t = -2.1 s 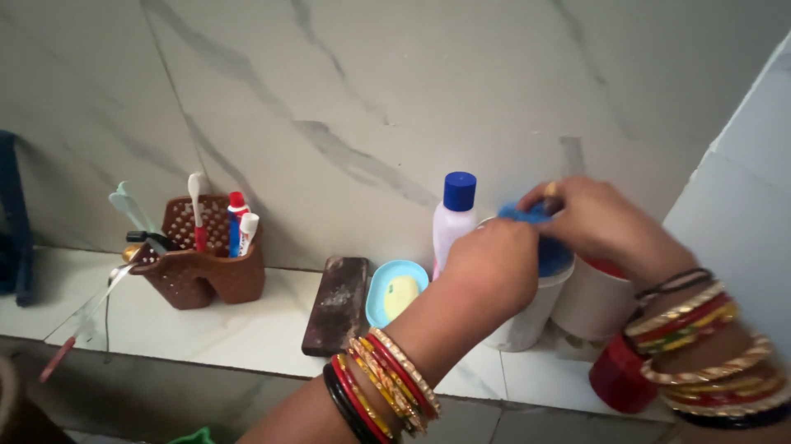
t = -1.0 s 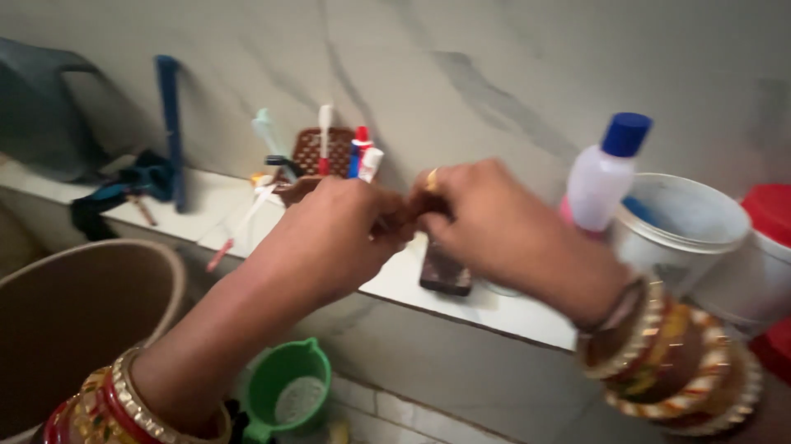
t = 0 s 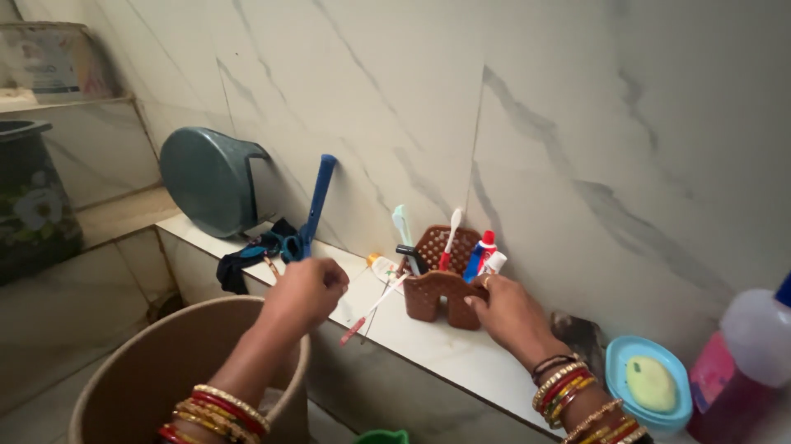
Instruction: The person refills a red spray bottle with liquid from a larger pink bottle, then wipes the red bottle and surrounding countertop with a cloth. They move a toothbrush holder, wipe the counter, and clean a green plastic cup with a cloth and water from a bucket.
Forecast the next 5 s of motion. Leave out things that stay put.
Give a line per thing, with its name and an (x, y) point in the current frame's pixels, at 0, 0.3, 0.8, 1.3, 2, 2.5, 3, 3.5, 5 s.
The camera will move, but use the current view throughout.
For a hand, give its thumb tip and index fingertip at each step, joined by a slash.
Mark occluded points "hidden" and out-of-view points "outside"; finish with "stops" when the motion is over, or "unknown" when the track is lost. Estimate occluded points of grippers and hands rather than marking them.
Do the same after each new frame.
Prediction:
brown toothbrush holder with toiletries: (445, 284) (451, 299) (458, 297) (463, 303) (451, 297) (453, 279) (451, 243) (480, 272) (493, 271)
left hand: (342, 287)/(342, 285) (358, 293)/(355, 287) (417, 300)/(411, 280) (427, 295)/(421, 277) (402, 271)/(408, 265) (416, 281)/(425, 246) (430, 228)/(442, 215) (459, 260)/(471, 255) (456, 267)/(471, 255)
right hand: (471, 297)/(478, 284) (471, 308)/(485, 306) (475, 317)/(481, 313) (481, 319)/(483, 313) (490, 316)/(479, 307) (494, 294)/(482, 282) (491, 250)/(482, 232) (512, 223)/(497, 218) (524, 198)/(514, 191)

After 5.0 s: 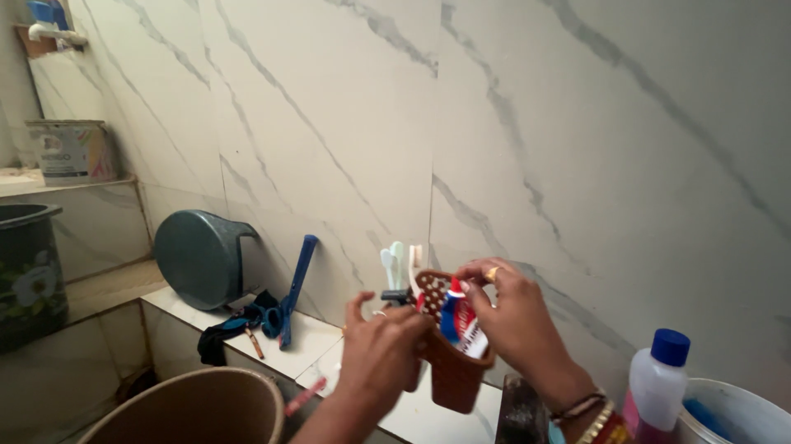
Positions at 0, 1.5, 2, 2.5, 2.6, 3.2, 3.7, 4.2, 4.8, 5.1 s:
brown toothbrush holder with toiletries: (450, 345) (490, 76) outside outside outside outside outside outside outside outside
left hand: (418, 344)/(430, 332) (454, 131)/(463, 57) (500, 65)/outside outside outside outside outside outside outside outside
right hand: (468, 284)/(461, 278) (514, 103)/(496, 86) outside outside outside outside outside outside outside outside

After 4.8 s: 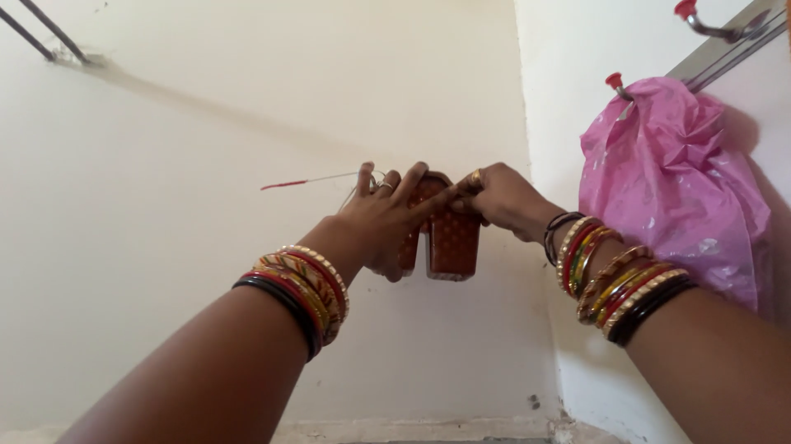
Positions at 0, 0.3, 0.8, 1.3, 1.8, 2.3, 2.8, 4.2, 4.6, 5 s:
brown toothbrush holder with toiletries: (434, 226) (429, 239) (405, 271) (410, 245) (412, 266) (421, 264) (434, 247) (375, 139) stops
left hand: (390, 282)/(457, 189) (383, 294)/(450, 208) (385, 330)/(436, 255) (389, 301)/(443, 228) (399, 324)/(440, 250) (413, 308)/(443, 258) (434, 339)/(437, 274) (385, 278)/(381, 272) (341, 272)/(333, 270) (274, 280)/(271, 291)
right hand: (455, 204)/(447, 204) (451, 225)/(450, 227) (451, 266)/(448, 264) (456, 238)/(455, 241) (458, 258)/(455, 259) (462, 270)/(473, 235) (456, 282)/(504, 243) (408, 251)/(422, 269) (349, 249)/(354, 270) (282, 260)/(284, 281)

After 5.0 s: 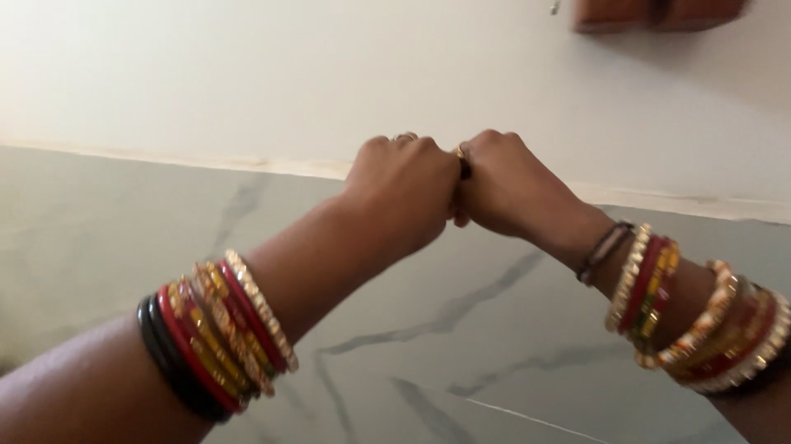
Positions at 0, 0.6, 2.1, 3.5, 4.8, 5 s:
left hand: (443, 206)/(441, 219) (336, 250)/(343, 264) outside outside unknown
right hand: (451, 183)/(456, 208) (370, 248)/(368, 267) outside outside unknown

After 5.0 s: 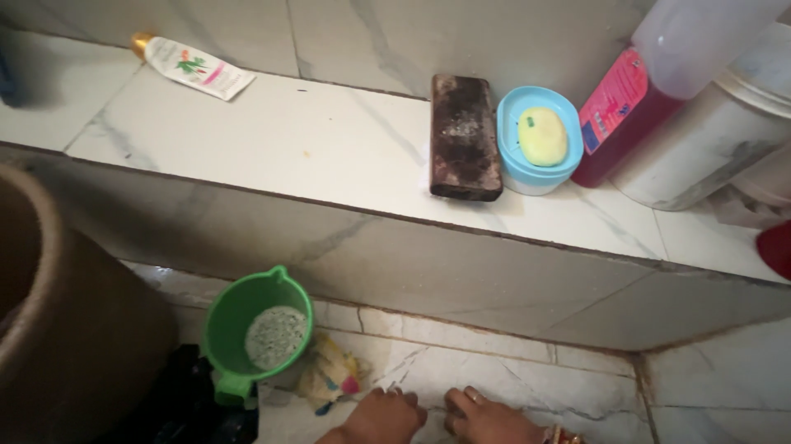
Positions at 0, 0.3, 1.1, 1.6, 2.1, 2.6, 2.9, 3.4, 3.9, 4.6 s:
cream cloth with colored patches: (330, 372) (330, 372) (330, 372) (330, 372) (330, 372) (290, 367) (220, 359) (82, 171) (73, 50) (291, 136)
small orange piece: hidden hidden (237, 193) (151, 173) (78, 204) (7, 262) (140, 395) hidden hidden hidden
left hand: (407, 425)/(411, 421) (373, 391)/(389, 382) (227, 196)/(220, 183) (136, 153)/(159, 133) (92, 209)/(104, 190) (4, 222)/(33, 190) outside/(25, 209) (75, 222)/(65, 124) outside (317, 165)/(331, 127)
right hand: (473, 442)/(465, 428) (463, 414)/(461, 408) (251, 191)/(239, 193) (171, 168)/(161, 151) (244, 270)/(245, 261) (303, 387)/(302, 380) (226, 348)/(193, 340) (60, 228)/(1, 68) outside (410, 104)/(420, 100)

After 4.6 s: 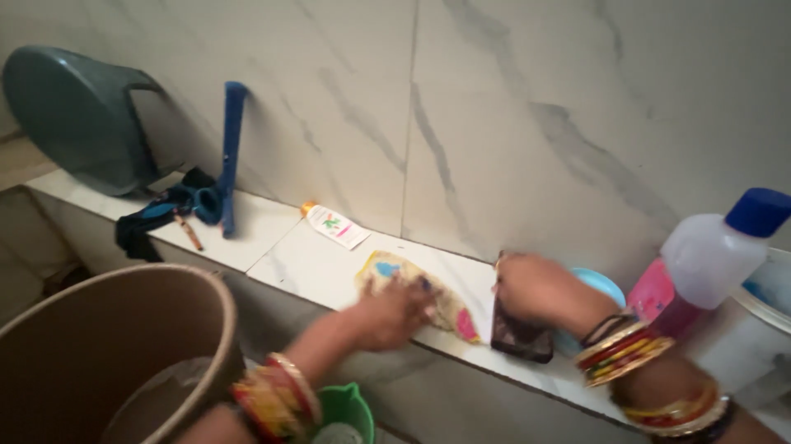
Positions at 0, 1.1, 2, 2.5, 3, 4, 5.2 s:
cream cloth with colored patches: (414, 294) (442, 302) (262, 238) (295, 257) (277, 249) (315, 227) (382, 241)
white tube with gold cap: (335, 226) (335, 226) (335, 226) (310, 220) (297, 213) (379, 244) (407, 221)
left hand: (429, 316)/(440, 292) (468, 349)/(480, 319) (287, 252)/(293, 242) (334, 285)/(345, 276) (314, 268)/(309, 257) (341, 227)/(346, 195) (398, 291)/(410, 248)
right hand: (496, 288)/(503, 285) (504, 300)/(508, 290) (340, 238)/(340, 223) (321, 245)/(324, 236) (300, 238)/(323, 236) (391, 215)/(389, 202) (406, 229)/(411, 227)

